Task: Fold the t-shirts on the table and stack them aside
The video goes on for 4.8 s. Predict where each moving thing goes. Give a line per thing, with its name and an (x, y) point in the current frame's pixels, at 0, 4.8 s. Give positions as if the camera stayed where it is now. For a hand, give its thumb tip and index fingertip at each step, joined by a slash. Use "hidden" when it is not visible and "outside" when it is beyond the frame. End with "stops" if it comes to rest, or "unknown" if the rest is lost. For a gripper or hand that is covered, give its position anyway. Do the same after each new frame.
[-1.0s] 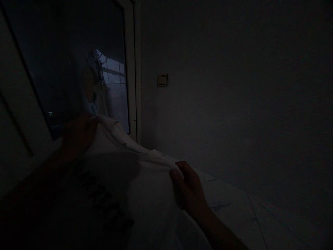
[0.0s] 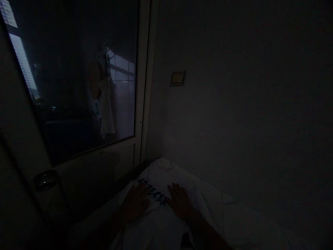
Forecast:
white t-shirt with dark lettering: (155, 217) outside
right hand: (166, 201)/(167, 188) outside

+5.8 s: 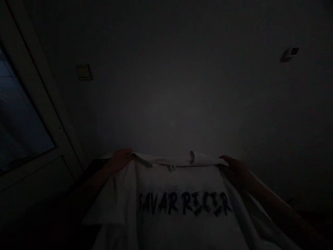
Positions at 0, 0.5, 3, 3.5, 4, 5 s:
white t-shirt with dark lettering: (180, 226) (175, 205) (185, 224) (180, 227) (181, 226) (185, 227)
left hand: (132, 155)/(130, 158) (152, 158)/(150, 160) (131, 191)/(128, 183) outside outside outside
right hand: (219, 164)/(214, 162) (197, 164)/(199, 166) unknown

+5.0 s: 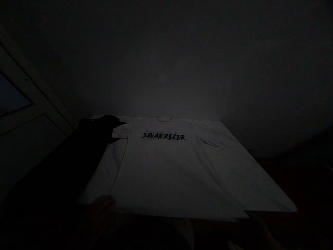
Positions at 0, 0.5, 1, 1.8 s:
white t-shirt with dark lettering: (165, 164) (166, 166) (162, 158) (166, 153)
left hand: (107, 218)/(115, 206) (102, 222)/(112, 210) (123, 162)/(125, 155) (149, 126)/(149, 122)

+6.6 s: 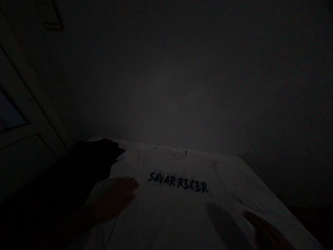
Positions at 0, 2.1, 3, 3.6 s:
white t-shirt with dark lettering: (174, 215) (167, 203) (173, 208) (173, 208)
left hand: (129, 199)/(135, 189) (122, 150)/(120, 149) (142, 179)/(147, 169) (157, 164)/(159, 156)
right hand: (241, 224)/(233, 210) (142, 158)/(143, 152) (147, 155)/(147, 147) (201, 167)/(203, 159)

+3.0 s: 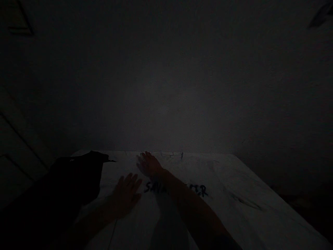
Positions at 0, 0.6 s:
left hand: (138, 192)/(143, 180) (154, 172)/(155, 164)
right hand: (142, 164)/(141, 155) (199, 169)/(200, 161)

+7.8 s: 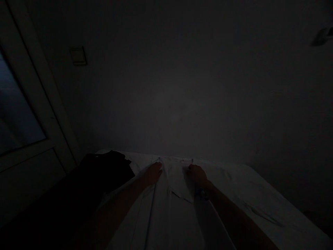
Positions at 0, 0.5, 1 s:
white t-shirt with dark lettering: (185, 222) (187, 215) (187, 218)
left hand: (161, 170)/(163, 166) (166, 165)/(166, 160) (168, 166)/(168, 160)

